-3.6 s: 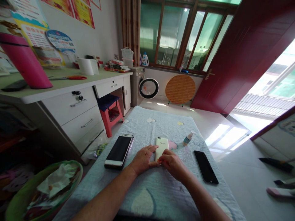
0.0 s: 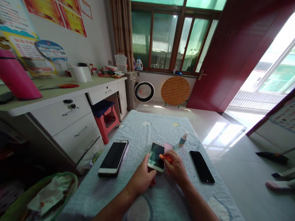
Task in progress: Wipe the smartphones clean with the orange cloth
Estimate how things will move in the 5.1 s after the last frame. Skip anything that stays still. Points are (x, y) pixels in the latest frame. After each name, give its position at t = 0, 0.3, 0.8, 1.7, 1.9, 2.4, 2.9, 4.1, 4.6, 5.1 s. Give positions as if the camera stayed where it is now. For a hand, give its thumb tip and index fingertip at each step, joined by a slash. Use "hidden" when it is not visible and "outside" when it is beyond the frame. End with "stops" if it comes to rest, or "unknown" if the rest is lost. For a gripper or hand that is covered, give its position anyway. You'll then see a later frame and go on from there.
orange cloth: (165, 158) (161, 168) (157, 152) (154, 174) (159, 164) (159, 146) (157, 169) (170, 157) (175, 161) (175, 161)
left hand: (156, 172)/(152, 154) (152, 179)/(153, 161) (154, 175)/(152, 165) (156, 173)/(152, 160) (155, 176)/(153, 160) (153, 175)/(153, 161) (154, 176)/(152, 160) (151, 160)/(151, 151) (158, 159)/(158, 157) (161, 159)/(160, 153)
right hand: (164, 158)/(163, 159) (160, 168)/(157, 171) (160, 152)/(158, 154) (158, 175)/(155, 178) (162, 165)/(159, 168) (161, 145)/(159, 146) (160, 170)/(156, 173) (161, 165)/(162, 164) (160, 165)/(162, 164) (159, 166)/(167, 150)

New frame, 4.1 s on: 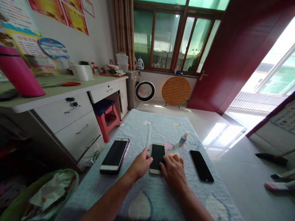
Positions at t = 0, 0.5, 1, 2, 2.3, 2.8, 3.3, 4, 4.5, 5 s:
white and gold smartphone: (158, 158) (158, 154) (162, 153) (202, 163) (202, 164) stops
orange cloth: (171, 156) (176, 160) (176, 160) (176, 160) (176, 160) (176, 160) (176, 160) (171, 158) stops
left hand: (151, 159)/(151, 149) (159, 157)/(158, 156) (162, 158)/(161, 152) (155, 159)/(156, 152) (155, 159)/(156, 151) (155, 160)/(156, 152) (156, 160)/(157, 152) (134, 148)/(133, 139) (123, 153)/(115, 142) (121, 151)/(115, 142)
right hand: (161, 163)/(162, 163) (161, 163)/(163, 162) (160, 165)/(168, 149) (198, 167)/(209, 161) (199, 168)/(209, 162) (197, 168)/(209, 162) (190, 164)/(193, 154) (172, 160)/(170, 161) stops

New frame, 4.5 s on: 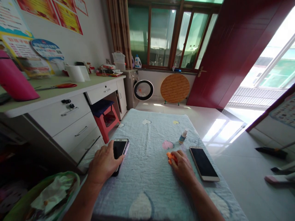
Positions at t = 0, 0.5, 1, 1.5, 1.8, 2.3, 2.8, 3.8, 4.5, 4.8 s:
orange cloth: (171, 158) (171, 158) (170, 158) (171, 159) (171, 159) (170, 160) (164, 158) (153, 164) (154, 149) (152, 156)
white smartphone: (115, 154) (115, 153) (119, 147) (152, 158) (152, 159) (157, 161) stops
left hand: (122, 154)/(114, 143) (120, 152)/(114, 143) (124, 148)/(116, 134) (154, 164)/(153, 150) (154, 163)/(151, 151) (157, 176)/(157, 153) (162, 180)/(157, 153) (159, 175)/(157, 153) (158, 176)/(157, 153) (160, 177)/(155, 153)
right hand: (172, 159)/(170, 159) (172, 160)/(170, 159) (172, 159)/(169, 158) (173, 159)/(170, 157) (172, 157)/(171, 150) (171, 156)/(170, 153) (167, 159)/(164, 159) (161, 168)/(154, 166) (159, 149)/(157, 150) (158, 157)/(156, 160)

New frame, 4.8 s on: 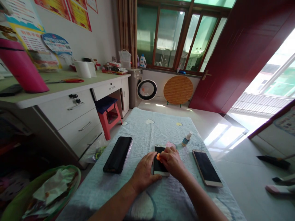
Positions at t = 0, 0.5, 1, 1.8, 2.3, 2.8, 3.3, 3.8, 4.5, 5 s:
orange cloth: (159, 157) (162, 156) (163, 150) (157, 146) (164, 147) (155, 146) (155, 148) (162, 146) stops
left hand: (162, 178)/(158, 153) (161, 177)/(159, 159) (160, 176)/(160, 160) (160, 177)/(160, 160) (160, 176)/(160, 159) (161, 177)/(161, 160) (161, 177)/(160, 164) stops
right hand: (161, 158)/(159, 161) (165, 156)/(162, 158) (165, 151)/(162, 153) (157, 145)/(155, 147) (165, 146)/(162, 149) (157, 145)/(154, 149) (157, 149)/(154, 151) (163, 146)/(160, 148) (160, 144)/(157, 147) (160, 145)/(158, 148)

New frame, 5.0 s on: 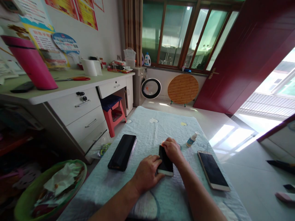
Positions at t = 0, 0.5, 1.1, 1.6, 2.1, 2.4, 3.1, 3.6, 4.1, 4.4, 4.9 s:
orange cloth: (163, 145) (166, 146) (169, 146) (166, 151) (165, 146) (161, 146) (164, 149) (163, 144) (168, 145) (170, 146) (161, 146)
right hand: (164, 145)/(161, 148) (167, 145)/(164, 148) (170, 146)/(166, 147) (169, 152)/(165, 154) (166, 145)/(163, 147) (162, 146)/(159, 148) (166, 150)/(162, 152) (164, 143)/(162, 146) (169, 145)/(165, 147) (171, 145)/(169, 148) (163, 146)/(160, 148)

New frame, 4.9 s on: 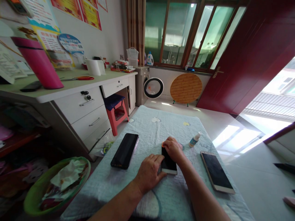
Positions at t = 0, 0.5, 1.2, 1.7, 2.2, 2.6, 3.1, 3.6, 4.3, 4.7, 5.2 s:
orange cloth: (164, 145) (163, 146) (162, 146) (171, 144) (173, 163) (165, 167) (172, 168) (164, 166) (171, 145) (172, 166) (174, 152)
left hand: (168, 174)/(166, 159) (166, 173)/(164, 149) (168, 176)/(166, 160) (167, 174)/(166, 160) (168, 175)/(165, 161) (165, 172)/(166, 160) (166, 173)/(164, 156) (166, 172)/(164, 154) (167, 174)/(166, 162) stops
right hand: (165, 145)/(162, 148) (166, 171)/(163, 176) (164, 146)/(161, 147) (173, 144)/(170, 145) (178, 165)/(174, 168) (169, 170)/(167, 174) (175, 170)/(173, 176) (166, 169)/(166, 176) (174, 145)/(170, 147) (176, 168)/(173, 173) (176, 154)/(173, 156)

